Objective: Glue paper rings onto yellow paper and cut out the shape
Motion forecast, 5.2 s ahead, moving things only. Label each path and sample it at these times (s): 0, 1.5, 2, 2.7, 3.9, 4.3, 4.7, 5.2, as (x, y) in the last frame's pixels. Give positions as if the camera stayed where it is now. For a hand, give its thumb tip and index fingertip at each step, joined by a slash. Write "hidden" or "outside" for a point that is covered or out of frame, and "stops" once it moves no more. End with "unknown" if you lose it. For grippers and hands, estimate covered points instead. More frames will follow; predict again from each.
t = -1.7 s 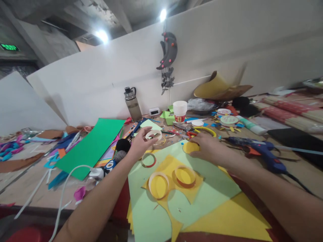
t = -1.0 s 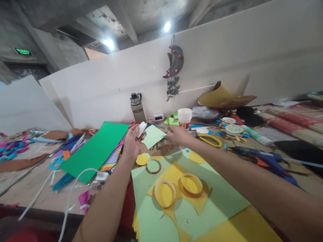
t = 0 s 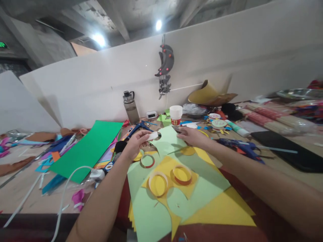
white tape-like ring: (152, 136) (143, 133) (144, 133) (143, 131) (122, 123) (129, 126) (139, 127) (153, 136)
light green paper scrap with cutouts: (169, 141) (159, 132) (168, 134) (177, 152) (177, 152) (177, 152) (177, 153) (177, 155)
yellow paper with two glued rings: (170, 181) (170, 181) (170, 181) (170, 181) (160, 136) (145, 141) (146, 139) (146, 139)
left hand: (151, 135)/(152, 133) (145, 131)/(141, 130) (148, 133)/(143, 129) (145, 130)/(141, 127) (123, 121)/(119, 121) (131, 125)/(125, 124) (140, 128)/(136, 125) (156, 137)/(151, 132)
right hand: (179, 135)/(179, 134) (159, 132)/(160, 128) (170, 127)/(171, 125) (181, 124)/(179, 120) (170, 139)/(167, 130) (150, 136)/(151, 129) unknown

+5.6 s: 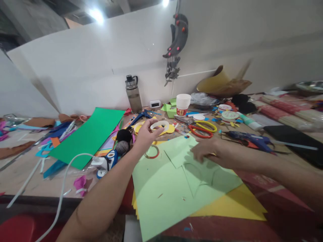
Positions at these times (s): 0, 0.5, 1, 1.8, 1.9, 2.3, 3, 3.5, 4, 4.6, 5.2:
white tape-like ring: (159, 127) (165, 131) (179, 151) (175, 147) (176, 147) (178, 148) (177, 149) (177, 151) (177, 151) (177, 151) (174, 155)
light green paper scrap with cutouts: (187, 158) (184, 164) (185, 162) (189, 163) (189, 163) (189, 163) (189, 163) (189, 163) (187, 160) (185, 159) (187, 157)
left hand: (165, 128)/(159, 122) (167, 131)/(163, 125) (182, 157)/(182, 150) (175, 159)/(176, 138) (174, 158)/(175, 138) (175, 157)/(177, 140) (170, 154)/(174, 140) (174, 140)/(172, 135) (167, 143)/(167, 149) (166, 147)/(164, 152) (175, 166)/(178, 149)
right hand: (198, 157)/(197, 162) (194, 154)/(178, 156) (201, 176)/(190, 179) (189, 151)/(185, 147) (185, 153)/(180, 143) (181, 157)/(176, 143) (183, 151)/(179, 141) (186, 147)/(181, 144) (187, 160)/(186, 139) (189, 162)/(174, 140) (189, 148)/(180, 131)

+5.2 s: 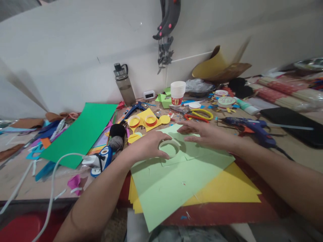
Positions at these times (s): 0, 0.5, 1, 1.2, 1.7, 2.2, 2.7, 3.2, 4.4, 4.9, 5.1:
red pen: hidden hidden hidden hidden hidden hidden hidden (179, 112) (193, 128) (190, 134) (190, 135)
left hand: (170, 158)/(173, 140) (171, 148)/(172, 138) (167, 145)/(171, 138) (165, 138)/(166, 135) (169, 149)/(167, 142) (166, 138)/(164, 135) (165, 137)/(163, 135) (169, 160)/(175, 138) (170, 161)/(179, 145) (170, 161)/(180, 146) (170, 161)/(182, 146)
right hand: (184, 139)/(174, 122) (184, 138)/(175, 122) (184, 137)/(174, 122) (189, 120)/(182, 116) (209, 103)/(205, 103) (199, 110)/(194, 109) (175, 119)/(172, 117) (190, 119)/(181, 116) (189, 128)/(200, 142) (185, 132)/(195, 147) (185, 133)/(194, 148)

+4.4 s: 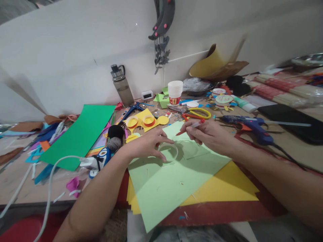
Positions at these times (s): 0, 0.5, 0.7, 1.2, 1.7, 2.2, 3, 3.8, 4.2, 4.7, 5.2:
red pen: (190, 128) (187, 134) (187, 135) (193, 142) (194, 148) (192, 155) (184, 161) (183, 174) (209, 150) (176, 126) (174, 126)
right hand: (185, 128)/(197, 142) (182, 132)/(192, 147) (182, 133)/(191, 147) (187, 142)/(196, 158) (189, 148)/(194, 162) (188, 154)/(186, 161) (180, 163)/(174, 166) (179, 174)/(171, 173) (198, 149)/(191, 155) (172, 123)/(176, 129) (168, 127)/(172, 133)

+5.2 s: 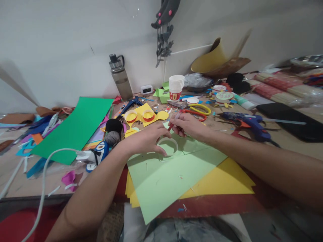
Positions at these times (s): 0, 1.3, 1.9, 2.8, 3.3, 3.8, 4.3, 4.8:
white tape-like ring: (168, 146) (168, 146) (168, 146) (168, 146) (168, 146) (168, 146) (180, 138) (181, 137)
light green paper scrap with cutouts: (181, 143) (181, 143) (181, 143) (179, 143) (174, 134) (176, 136) (181, 135) (181, 135)
red pen: (175, 121) (184, 127) (186, 129) (195, 152) (190, 133) (186, 117) (210, 92) (200, 111)
left hand: (168, 156)/(171, 140) (169, 156)/(172, 140) (168, 155)/(171, 140) (157, 132)/(167, 127) (162, 139)/(156, 140) (168, 146)/(168, 136) (170, 138)/(169, 131) (178, 142)/(179, 134)
right hand: (168, 122)/(172, 128) (182, 122)/(186, 129) (181, 127)/(188, 136) (203, 154)/(191, 152) (197, 135)/(184, 135) (192, 120)/(184, 123) (205, 92)/(191, 98) (197, 103)/(192, 116)

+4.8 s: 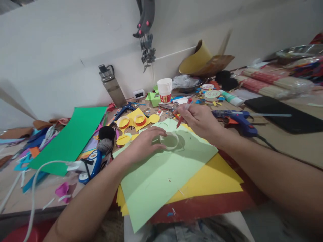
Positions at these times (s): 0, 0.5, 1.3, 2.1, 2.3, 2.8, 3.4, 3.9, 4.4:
red pen: (184, 114) (183, 115) (186, 112) (190, 114) (198, 122) (199, 126) (203, 129) (203, 130) (205, 135)
left hand: (167, 146)/(168, 138) (168, 146)/(169, 138) (168, 139)/(171, 131) (170, 145)/(174, 137) stops
right hand: (178, 107)/(179, 119) (177, 109)/(183, 122) (181, 104)/(180, 116) (185, 108)/(184, 122) (192, 117)/(189, 130) (194, 121)/(192, 135) (197, 125)/(193, 136) (197, 126)/(194, 138) (197, 132)/(195, 144)

